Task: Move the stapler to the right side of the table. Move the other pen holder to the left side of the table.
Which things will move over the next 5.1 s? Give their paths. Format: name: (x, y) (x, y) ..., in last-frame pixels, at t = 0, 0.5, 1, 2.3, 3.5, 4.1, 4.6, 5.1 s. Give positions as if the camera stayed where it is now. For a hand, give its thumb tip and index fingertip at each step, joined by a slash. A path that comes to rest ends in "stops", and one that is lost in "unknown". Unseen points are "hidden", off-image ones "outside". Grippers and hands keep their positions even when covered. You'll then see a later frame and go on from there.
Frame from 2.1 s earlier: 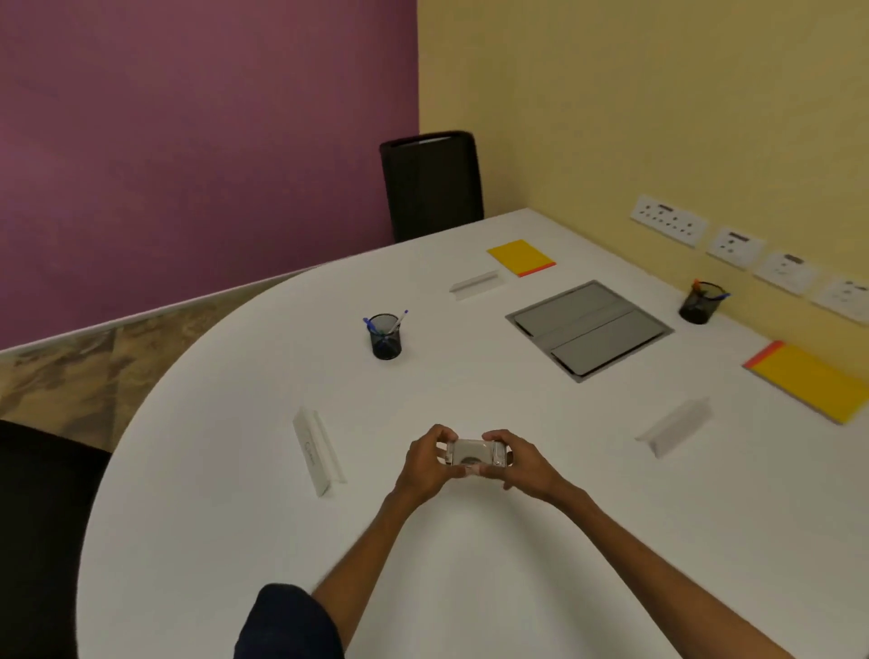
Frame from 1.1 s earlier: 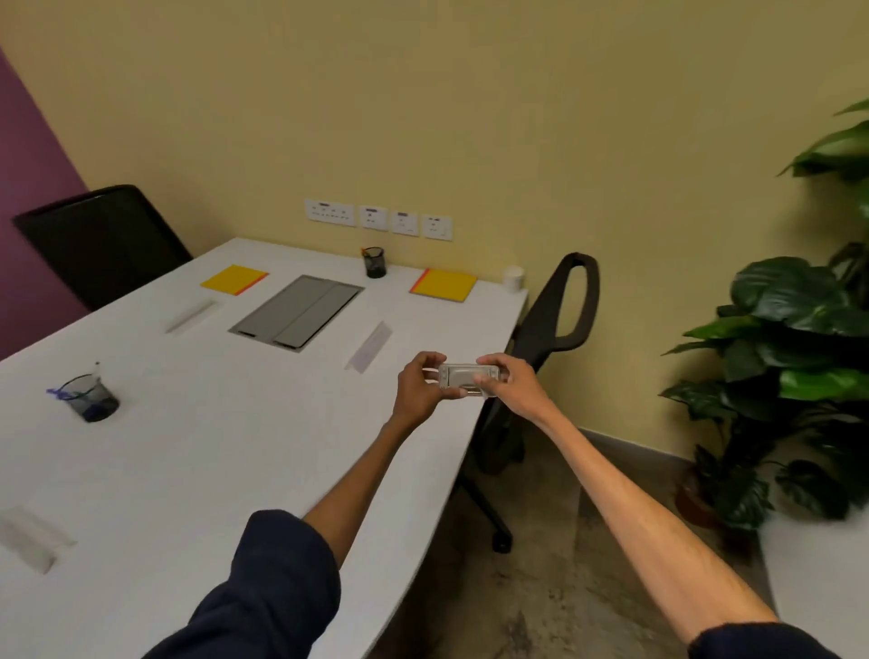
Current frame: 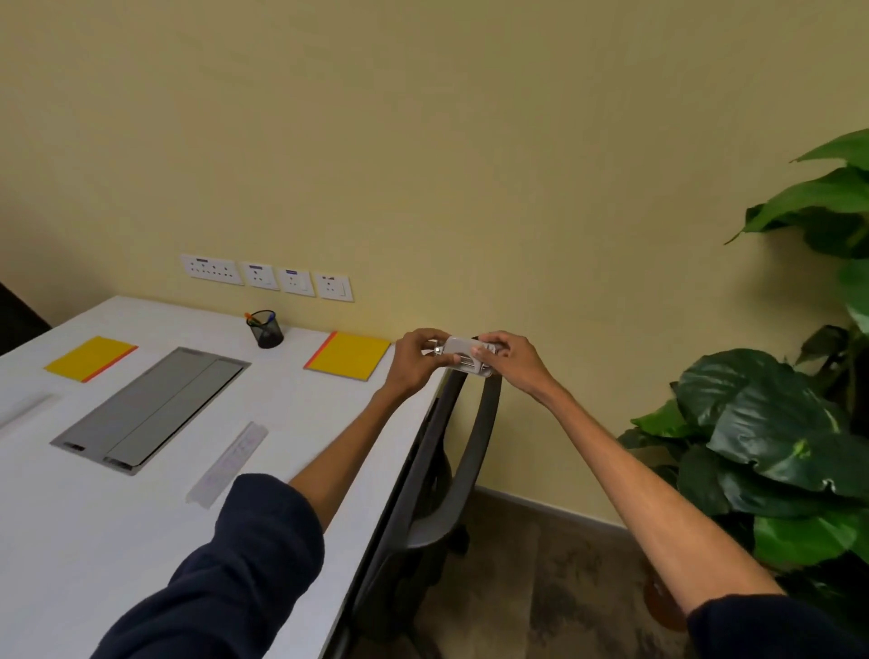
small grey metal stapler: (464, 355) (467, 309) (395, 313) (313, 341) (297, 340) stops
left hand: (457, 358)/(447, 343) (468, 311)/(453, 309) (400, 311)/(387, 318) (317, 359)/(292, 375) (303, 383)/(278, 389) (294, 367)/(273, 369) (290, 361)/(262, 363) (288, 370)/(253, 376)
right hand: (473, 350)/(479, 342) (473, 315)/(474, 300) (403, 314)/(397, 303) (319, 334)/(308, 331) (299, 337)/(287, 328) (307, 338)/(296, 340) (318, 328)/(309, 320) (309, 328)/(298, 321)

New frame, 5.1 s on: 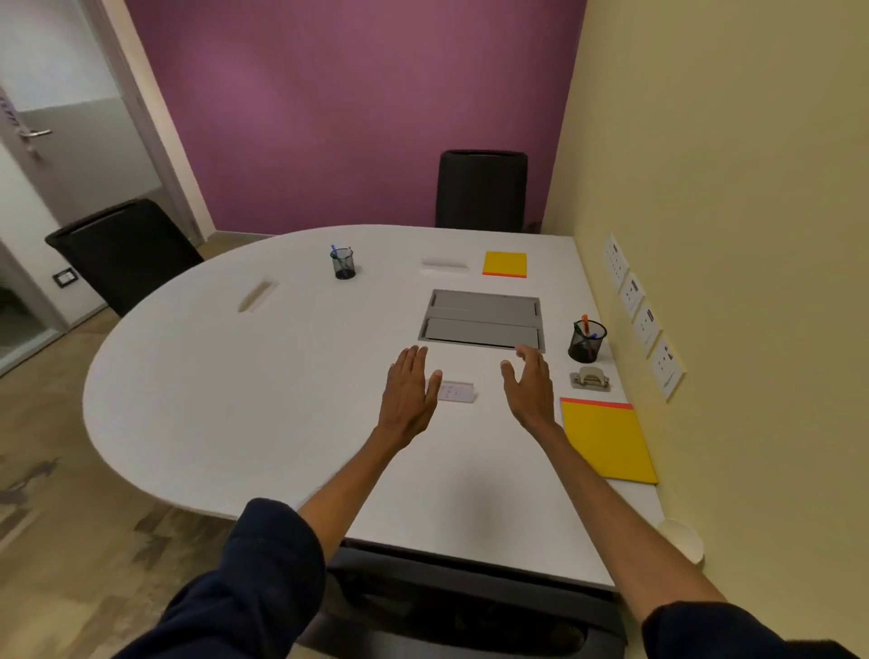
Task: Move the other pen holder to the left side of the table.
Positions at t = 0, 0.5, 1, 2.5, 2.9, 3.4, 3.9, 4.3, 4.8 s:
left hand: (435, 371)/(421, 348) (373, 405)/(352, 383) (211, 448)/(185, 433) outside outside outside outside outside outside
right hand: (508, 364)/(516, 350) (437, 382)/(440, 369) (287, 414)/(291, 397) outside outside outside outside outside outside

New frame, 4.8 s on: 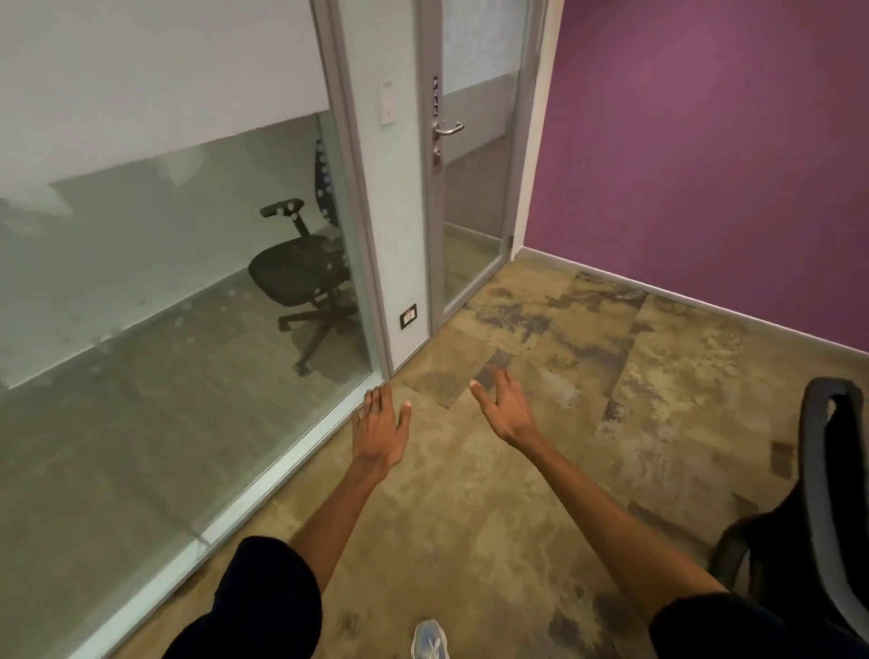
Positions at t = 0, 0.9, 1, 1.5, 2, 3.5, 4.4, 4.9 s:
left hand: (405, 404)/(387, 385) (525, 255)/(514, 248) (543, 242)/(531, 235) (644, 240)/(633, 231) (740, 214)/(732, 206) outside outside outside
right hand: (475, 382)/(491, 368) (571, 251)/(581, 252) (587, 241)/(597, 242) (684, 240)/(695, 247) (782, 227)/(794, 237) outside outside outside

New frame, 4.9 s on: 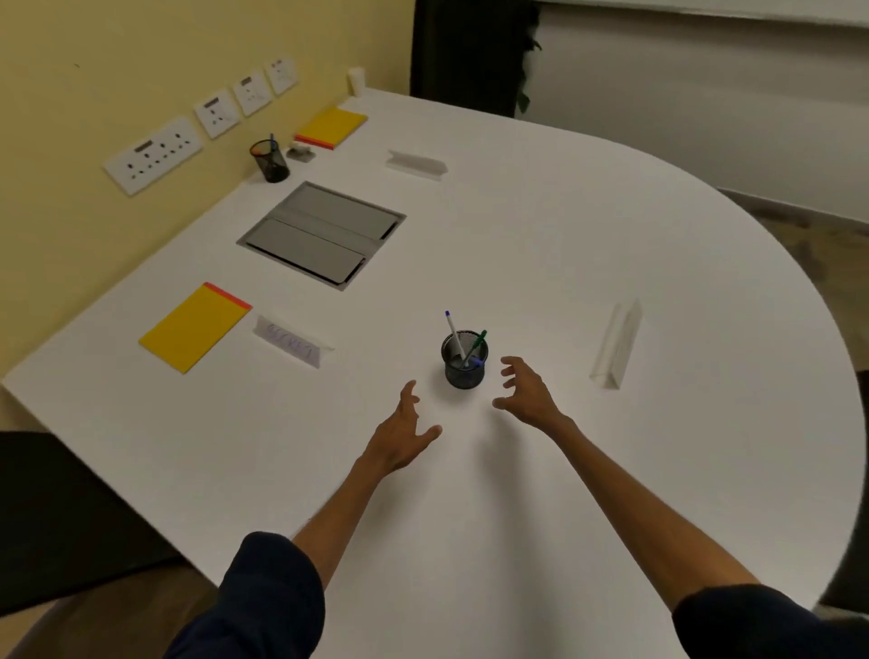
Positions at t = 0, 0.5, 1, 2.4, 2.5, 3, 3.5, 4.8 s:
black mesh pen holder with white, green and blue pens: (464, 360) (464, 359) (468, 374) outside outside outside outside outside
left hand: (441, 428)/(413, 382) (457, 382)/(449, 342) (468, 402)/(453, 363) outside outside outside outside outside
right hand: (496, 406)/(504, 366) (468, 389)/(482, 346) (469, 396)/(487, 360) outside outside outside outside outside

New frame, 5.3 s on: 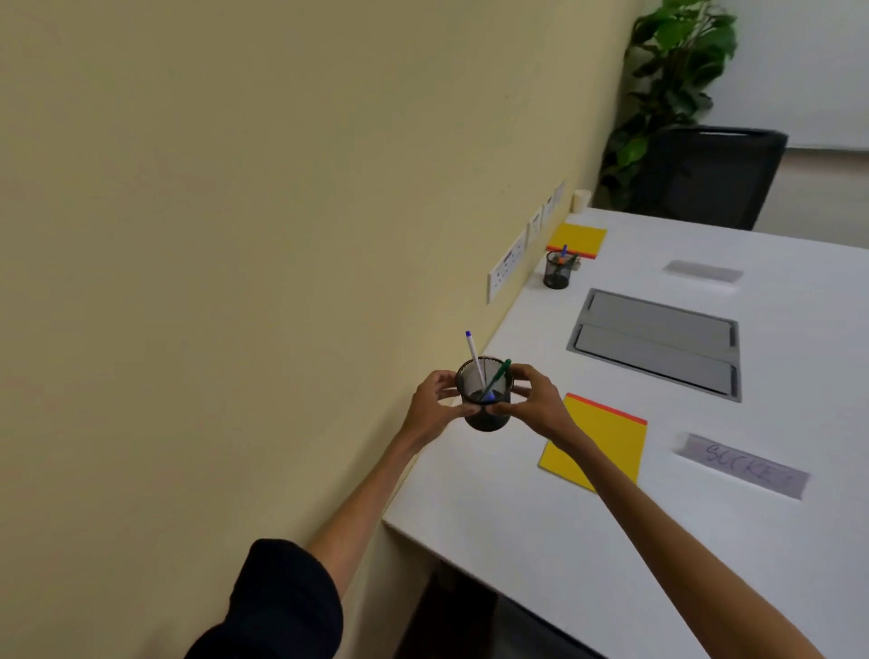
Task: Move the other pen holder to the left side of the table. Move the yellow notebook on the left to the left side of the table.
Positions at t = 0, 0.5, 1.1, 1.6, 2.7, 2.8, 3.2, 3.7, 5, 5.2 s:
black mesh pen holder with white, green and blue pens: (485, 393) (540, 369) (546, 315) (543, 303) (539, 312) stops
yellow notebook with red binding: (596, 443) (596, 443) (596, 443) (596, 443) (596, 443) (596, 443) (594, 443) (595, 444) (491, 410) (490, 409)
left hand: (477, 411)/(459, 385) (532, 380)/(520, 359) (539, 325)/(533, 306) (536, 315)/(533, 295) (544, 380)/(538, 362) (546, 395)/(540, 378) (563, 467)/(548, 438) (561, 463)/(551, 446) (456, 425)/(449, 404) (466, 431)/(456, 407)
right hand: (489, 412)/(506, 372) (539, 384)/(560, 354) (547, 333)/(562, 314) (546, 325)/(556, 303) (584, 393)/(591, 379) (595, 408)/(606, 397) (612, 483)/(651, 485) (599, 486)/(634, 494) (493, 444)/(513, 446) (488, 450)/(525, 433)

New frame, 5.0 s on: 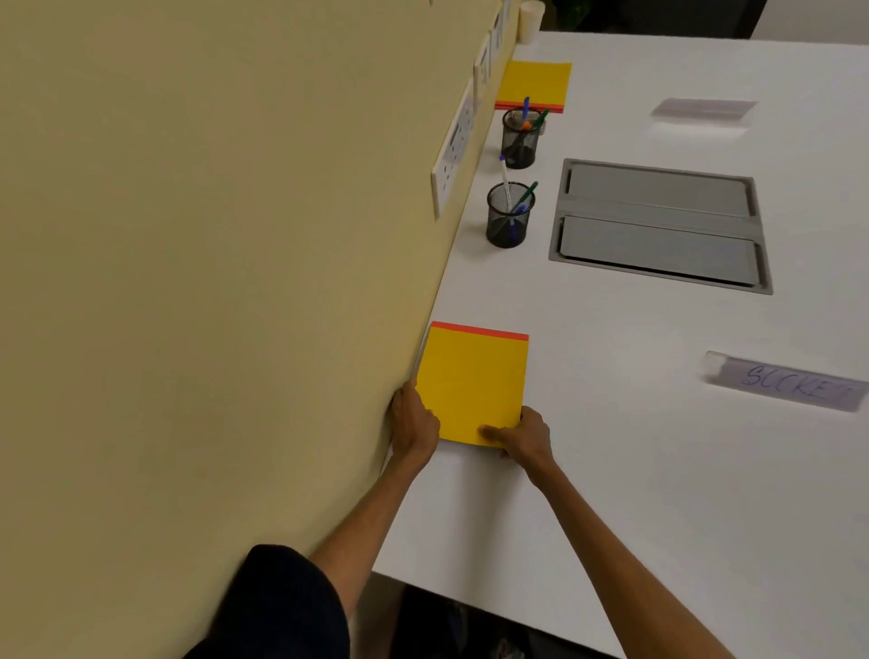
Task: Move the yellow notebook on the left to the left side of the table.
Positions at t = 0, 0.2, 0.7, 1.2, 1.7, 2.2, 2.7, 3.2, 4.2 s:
yellow notebook with red binding: (471, 385) (470, 384) (457, 386) (459, 388) (465, 406) (465, 406) hidden hidden hidden
left hand: (426, 412)/(410, 381) (441, 416)/(420, 384) (458, 426)/(445, 385) (463, 425)/(436, 385) (536, 415)/(516, 372) outside unknown
right hand: (482, 428)/(506, 419) (475, 438)/(518, 398) (469, 443)/(505, 385) (479, 437)/(502, 387) (577, 414)/(605, 377) outside unknown

